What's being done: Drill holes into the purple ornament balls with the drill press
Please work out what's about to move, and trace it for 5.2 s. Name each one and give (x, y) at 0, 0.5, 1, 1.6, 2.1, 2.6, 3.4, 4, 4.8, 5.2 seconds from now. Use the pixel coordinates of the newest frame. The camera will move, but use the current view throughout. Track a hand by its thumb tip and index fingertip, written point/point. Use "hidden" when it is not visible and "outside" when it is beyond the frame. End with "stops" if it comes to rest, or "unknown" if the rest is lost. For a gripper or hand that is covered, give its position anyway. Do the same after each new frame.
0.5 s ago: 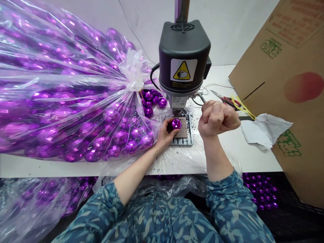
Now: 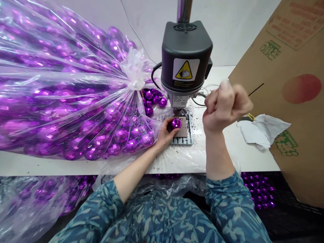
purple faceted ornament ball: (176, 124) (169, 189) hidden hidden hidden hidden hidden hidden hidden hidden
purple faceted ornament ball: hidden hidden hidden hidden (164, 124) (168, 129) (170, 124) (173, 123) (176, 124) (176, 124)
metal drill press lever: (206, 96) (207, 90) (208, 89) (208, 91) (208, 92) (208, 93) (209, 93) (209, 92) (206, 97) (204, 101)
left hand: (180, 128)/(174, 119) (172, 200)/(172, 186) (164, 111)/(164, 108) (157, 118)/(160, 112) (163, 119)/(165, 114) (168, 126)/(167, 122) (174, 126)/(169, 117) (177, 127)/(171, 118) (180, 130)/(174, 120) (180, 129)/(174, 120)
right hand: (222, 85)/(220, 110) (242, 45)/(229, 78) (241, 39)/(229, 81) (238, 45)/(227, 83) (236, 50)/(225, 84) (240, 53)/(225, 84) (246, 55)/(227, 85) (234, 56)/(226, 86) (226, 86)/(220, 111) (216, 104)/(214, 121)

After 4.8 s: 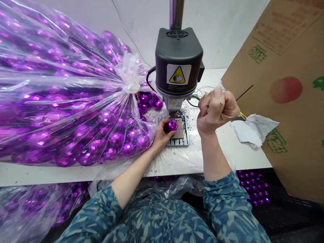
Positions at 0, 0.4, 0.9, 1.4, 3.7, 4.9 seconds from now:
purple faceted ornament ball: (173, 126) (173, 126) (173, 125) (170, 186) hidden hidden
metal drill press lever: (199, 99) (198, 102) (199, 98) (200, 92) (207, 86) (203, 89)
left hand: (176, 131)/(170, 121) (176, 130)/(170, 121) (177, 130)/(170, 121) (175, 195)/(173, 179) (150, 199)/(158, 192) (150, 123)/(149, 124)
right hand: (217, 89)/(213, 112) (209, 106)/(208, 121) (213, 83)/(213, 106) (225, 39)/(218, 78) (228, 39)/(218, 50) (218, 44)/(214, 82)

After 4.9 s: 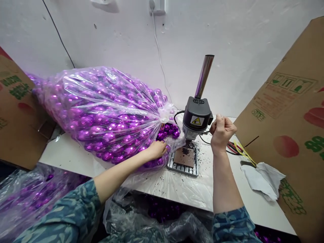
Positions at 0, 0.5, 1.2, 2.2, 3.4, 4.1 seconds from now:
purple faceted ornament ball: hidden (176, 136) (178, 152) (178, 150) (184, 153) (184, 154)
left hand: (167, 147)/(165, 148) (176, 138)/(179, 133) (176, 147)/(176, 145) (177, 147)/(175, 146) (187, 159)/(184, 150) (185, 159)/(182, 149)
right hand: (217, 113)/(216, 129) (217, 113)/(216, 129) (219, 116)/(216, 129) (221, 115)/(217, 130) (220, 117)/(218, 129) (218, 132)/(217, 147)

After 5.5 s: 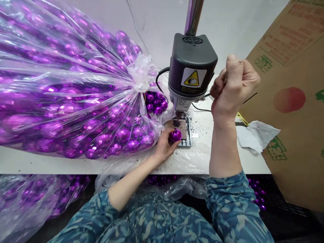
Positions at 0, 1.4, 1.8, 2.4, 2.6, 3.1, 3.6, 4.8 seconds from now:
purple faceted ornament ball: hidden hidden (164, 103) (174, 136) (174, 131) (172, 124) (176, 126) (176, 126)
metal drill press lever: (211, 94) (213, 94) (213, 95) (211, 96) (212, 96) (213, 96) (212, 96) (206, 106)
left hand: (180, 142)/(176, 131) (161, 112)/(164, 107) (167, 99)/(167, 99) (171, 130)/(173, 130) (173, 130)/(169, 123) (173, 124)/(168, 118) (179, 132)/(175, 121) (179, 131)/(175, 121)
right hand: (235, 47)/(232, 81) (235, 55)/(226, 86) (237, 55)/(226, 86) (238, 54)/(226, 83) (240, 54)/(228, 84) (247, 59)/(229, 84) (242, 57)/(230, 85) (214, 114)/(215, 128)

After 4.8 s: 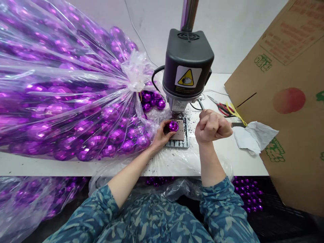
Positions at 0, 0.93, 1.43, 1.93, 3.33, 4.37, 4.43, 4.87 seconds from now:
purple faceted ornament ball: (173, 126) (163, 183) hidden hidden hidden hidden hidden hidden
metal drill press lever: (202, 107) (208, 91) (209, 92) (209, 92) (210, 94) (205, 103) (204, 103) (203, 106)
left hand: (176, 131)/(172, 121) (160, 203)/(169, 190) (163, 112)/(164, 105) (164, 110)/(165, 102) (172, 127)/(167, 121) (176, 131)/(172, 121) stops
right hand: (210, 116)/(212, 130) (234, 30)/(229, 73) (237, 34)/(225, 75) (240, 32)/(225, 75) (259, 32)/(227, 76) (223, 95)/(218, 119) (223, 97)/(218, 120) (214, 111)/(211, 126)

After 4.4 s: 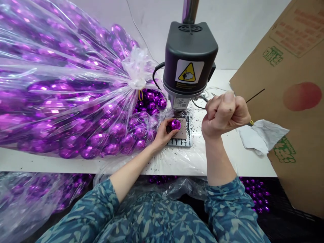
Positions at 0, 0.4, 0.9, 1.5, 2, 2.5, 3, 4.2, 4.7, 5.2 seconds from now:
purple faceted ornament ball: (176, 125) (175, 125) (175, 126) (162, 182) hidden hidden hidden hidden hidden hidden
purple faceted ornament ball: hidden hidden hidden hidden hidden hidden (166, 126) (175, 125) stops
metal drill press lever: (207, 101) (206, 103) (205, 103) (210, 90) (210, 90) (214, 91) (214, 93) (213, 89) (208, 99) (205, 103)
left hand: (178, 130)/(174, 120) (178, 130)/(174, 120) (179, 130)/(174, 120) (165, 198)/(170, 185) (165, 107)/(166, 103) (166, 110)/(168, 105) (168, 124)/(166, 118) (179, 130)/(176, 119) stops
right hand: (227, 94)/(222, 119) (217, 109)/(215, 125) (217, 108)/(218, 125) (253, 23)/(234, 74) (242, 37)/(232, 78) (245, 37)/(233, 81) (263, 35)/(233, 81) (267, 14)/(233, 70) (232, 88)/(222, 116) (215, 112)/(214, 128)

